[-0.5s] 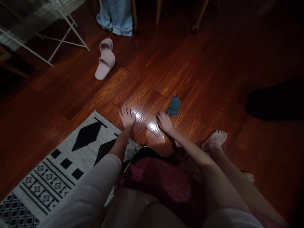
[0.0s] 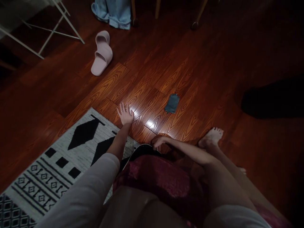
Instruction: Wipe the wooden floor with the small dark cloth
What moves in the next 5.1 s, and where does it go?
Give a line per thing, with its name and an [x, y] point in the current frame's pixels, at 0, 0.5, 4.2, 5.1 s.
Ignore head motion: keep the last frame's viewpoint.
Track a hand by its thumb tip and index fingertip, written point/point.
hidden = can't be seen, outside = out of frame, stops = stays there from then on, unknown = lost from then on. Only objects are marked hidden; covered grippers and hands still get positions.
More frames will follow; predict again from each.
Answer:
small dark teal cloth: [172, 103] [172, 103] [172, 103] [147, 111]

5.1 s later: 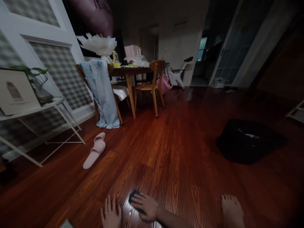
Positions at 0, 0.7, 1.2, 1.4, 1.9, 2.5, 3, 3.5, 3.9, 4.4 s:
small dark teal cloth: [137, 199] [169, 183] [142, 190] [171, 173] [170, 174] [168, 175] [165, 175] [162, 174] [178, 184] hidden
right hand: [140, 216]/[129, 204] [162, 190]/[163, 178] [144, 205]/[136, 190] [167, 181]/[164, 170] unknown

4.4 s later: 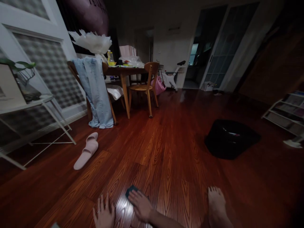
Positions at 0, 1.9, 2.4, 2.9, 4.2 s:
small dark teal cloth: hidden hidden [164, 173] [127, 214] [157, 174]

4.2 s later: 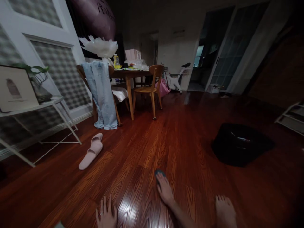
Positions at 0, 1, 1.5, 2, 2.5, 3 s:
small dark teal cloth: [161, 177] [152, 182] [168, 183] [133, 206] [181, 180] [134, 202]
right hand: [160, 188]/[156, 177] [152, 189]/[151, 180] [159, 188]/[159, 180] [137, 211]/[134, 199] [174, 183]/[175, 174] [131, 211]/[126, 197]

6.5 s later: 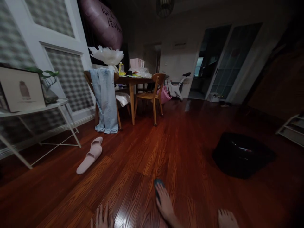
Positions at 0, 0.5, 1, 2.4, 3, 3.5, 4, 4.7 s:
small dark teal cloth: [160, 187] [145, 203] [149, 200] [177, 187] [133, 204] [175, 187] [129, 210] [166, 191]
right hand: [157, 199]/[154, 187] [211, 217]/[223, 202] [163, 207]/[157, 193] [170, 192]/[171, 183] [129, 222]/[125, 206] [169, 192]/[170, 184] [124, 226]/[120, 215] [158, 197]/[159, 187]

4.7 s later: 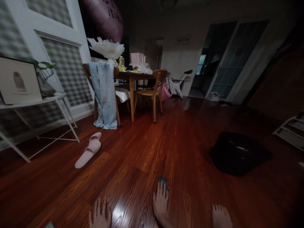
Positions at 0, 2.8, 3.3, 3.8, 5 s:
small dark teal cloth: [163, 186] [137, 192] [139, 190] [140, 189] [166, 179]
right hand: [155, 192]/[157, 182] [138, 206]/[134, 192] unknown

